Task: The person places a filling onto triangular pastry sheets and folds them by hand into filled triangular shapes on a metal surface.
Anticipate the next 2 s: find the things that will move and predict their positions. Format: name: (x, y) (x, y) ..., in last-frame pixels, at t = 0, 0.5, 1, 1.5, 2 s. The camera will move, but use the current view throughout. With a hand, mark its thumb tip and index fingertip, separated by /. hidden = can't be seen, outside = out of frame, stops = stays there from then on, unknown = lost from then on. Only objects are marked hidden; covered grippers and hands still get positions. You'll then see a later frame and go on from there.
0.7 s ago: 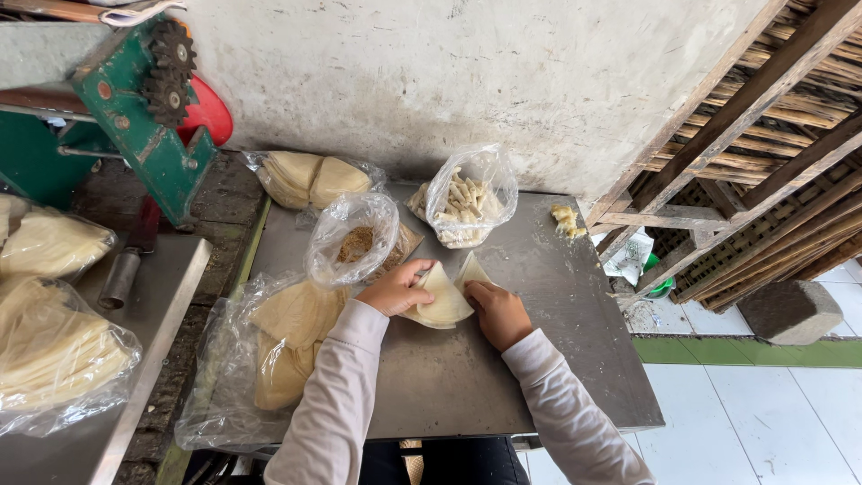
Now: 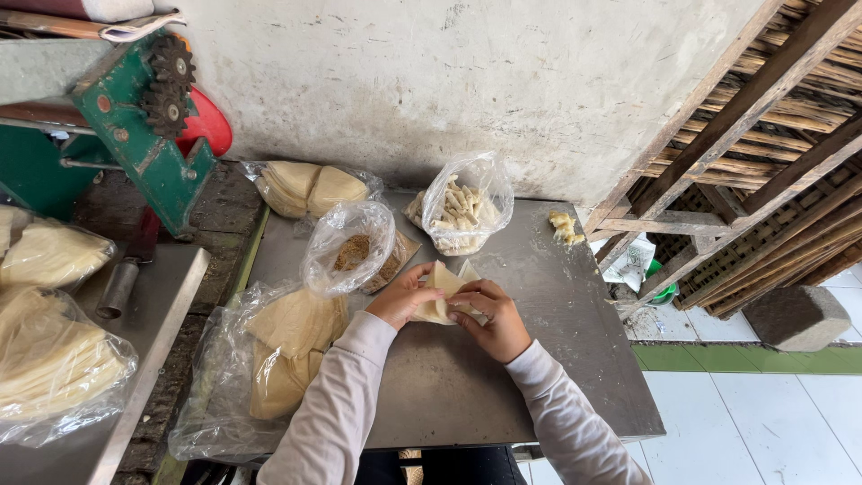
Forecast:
single triangular pastry sheet: hidden hidden (454, 288) (473, 286) (472, 284)
left hand: (439, 292)/(441, 268) (441, 310)/(444, 265) (451, 307)/(451, 272) (440, 310)/(447, 277) (438, 308)/(444, 275)
right hand: (455, 318)/(450, 299) (456, 316)/(455, 298) (455, 312)/(453, 301) (486, 292)/(482, 287) (476, 312)/(470, 302)

